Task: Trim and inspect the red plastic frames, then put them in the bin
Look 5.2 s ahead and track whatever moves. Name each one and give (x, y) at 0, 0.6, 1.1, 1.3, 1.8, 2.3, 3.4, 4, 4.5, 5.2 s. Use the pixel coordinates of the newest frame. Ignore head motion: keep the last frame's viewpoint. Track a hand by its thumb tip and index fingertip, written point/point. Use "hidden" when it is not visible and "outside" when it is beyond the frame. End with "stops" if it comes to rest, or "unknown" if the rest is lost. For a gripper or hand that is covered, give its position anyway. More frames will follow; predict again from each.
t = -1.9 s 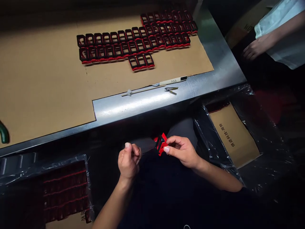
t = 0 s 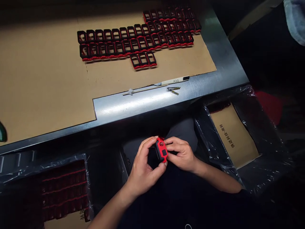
red and black plastic frame: (161, 149) (162, 149) (161, 149) (161, 148) (161, 148) (162, 149) (160, 154) (157, 149) (157, 150) (154, 157)
left hand: (162, 160)/(158, 140) (160, 157)/(160, 141) (161, 157)/(158, 140) (161, 158)/(157, 139) (160, 156)/(159, 140) (159, 157)/(157, 137) (159, 168)/(155, 140) (161, 159)/(157, 140) (165, 159)/(153, 136) (156, 166)/(150, 146)
right hand: (163, 153)/(159, 152) (163, 151)/(159, 150) (164, 152)/(159, 150) (164, 152)/(160, 151) (165, 150)/(160, 150) (169, 146)/(164, 144) (167, 161)/(167, 157) (163, 156)/(159, 157) (163, 156)/(159, 157) (175, 94)/(177, 88)

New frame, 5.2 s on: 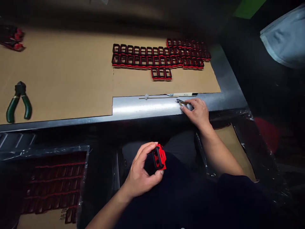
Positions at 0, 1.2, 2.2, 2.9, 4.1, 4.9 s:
red and black plastic frame: (159, 157) (168, 162) (165, 161) (143, 161) (163, 162) (166, 169)
metal nail clipper: (182, 102) (180, 164) (177, 165) (179, 99) stops
left hand: (159, 167)/(157, 145) (166, 171)/(167, 147) (166, 174)/(164, 148) (146, 178)/(140, 146) (162, 172)/(165, 145) (164, 177)/(171, 151)
right hand: (183, 105)/(185, 100) (177, 173)/(174, 172) (175, 176)/(170, 174) (179, 110)/(178, 107) (162, 170)/(162, 171) (164, 169)/(162, 175)

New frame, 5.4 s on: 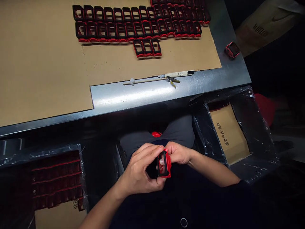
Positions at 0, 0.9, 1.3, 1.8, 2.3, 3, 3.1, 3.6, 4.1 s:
red and black plastic frame: (164, 163) (165, 165) (164, 165) (165, 165) (164, 165) (137, 159) (140, 158) (147, 156) (146, 155)
left hand: (164, 170)/(168, 149) (165, 172)/(168, 150) (164, 171)/(169, 150) (164, 172)/(170, 151) (165, 171)/(170, 151) (137, 179)/(132, 142) (141, 179)/(134, 143) (156, 175)/(141, 146) (155, 171)/(141, 141)
right hand: (160, 166)/(160, 169) (165, 164)/(164, 169) (164, 166)/(163, 170) (165, 165)/(166, 169) (167, 165)/(167, 168) (154, 160)/(149, 157) (149, 164)/(142, 158) (153, 163)/(150, 151) (153, 156)/(146, 152)

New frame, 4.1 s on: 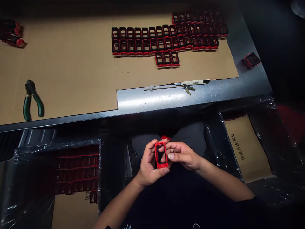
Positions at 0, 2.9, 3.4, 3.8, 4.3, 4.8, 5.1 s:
red and black plastic frame: (161, 155) hidden (93, 196) stops
red and black plastic frame: (254, 59) (179, 110) (170, 147) (170, 148) (170, 145) stops
red and black plastic frame: (249, 62) (175, 105) (163, 146) (161, 148) (159, 148) stops
right hand: (168, 157)/(160, 153) (178, 109)/(175, 94) (167, 165)/(165, 133) (166, 165)/(167, 135) (167, 165)/(167, 133) (168, 161)/(169, 133) (168, 161)/(169, 133)

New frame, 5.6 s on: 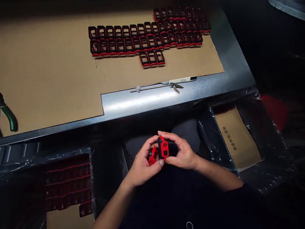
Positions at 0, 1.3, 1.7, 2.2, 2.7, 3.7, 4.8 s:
red and black plastic frame: (152, 156) (151, 154) (152, 154) (154, 156) (144, 152) (154, 156) (155, 156)
left hand: (163, 159)/(159, 137) (162, 155)/(161, 140) (160, 154)/(162, 140) (159, 154)/(165, 142) (153, 149)/(153, 138) (168, 161)/(158, 136) (172, 165)/(159, 141)
right hand: (161, 160)/(160, 136) (168, 153)/(163, 138) (172, 146)/(168, 144) (171, 154)/(168, 157) (166, 161)/(166, 159) (165, 159)/(166, 163) (169, 154)/(163, 149)

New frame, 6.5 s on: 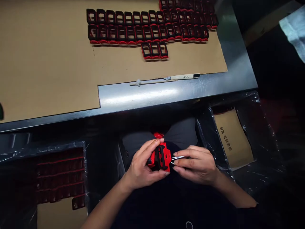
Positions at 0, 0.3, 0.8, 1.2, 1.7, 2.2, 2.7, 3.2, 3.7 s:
metal nail clipper: (177, 159) (178, 159) (176, 164) (175, 166) (173, 162) (185, 84) stops
red and black plastic frame: (164, 157) (163, 157) (164, 159) (163, 161) (159, 159) (142, 161) (157, 159) (161, 157) (163, 155)
red and black plastic frame: (152, 160) (152, 161) (152, 162) (152, 164) (148, 161) (134, 165) (148, 163) (151, 161) (155, 161)
left hand: (168, 169)/(162, 140) (168, 169)/(160, 140) (168, 171)/(162, 142) (168, 177)/(162, 144) (164, 179)/(156, 143) (147, 181)/(141, 145) (163, 173)/(152, 145) (165, 167)/(158, 143) (163, 161)/(160, 141)
right hand: (175, 169)/(174, 166) (176, 166)/(176, 165) (172, 173)/(172, 171) (172, 175)/(171, 172) (173, 167)/(170, 165) (184, 89)/(186, 85) (165, 159)/(160, 154) (167, 150)/(165, 150) (167, 162)/(163, 150)

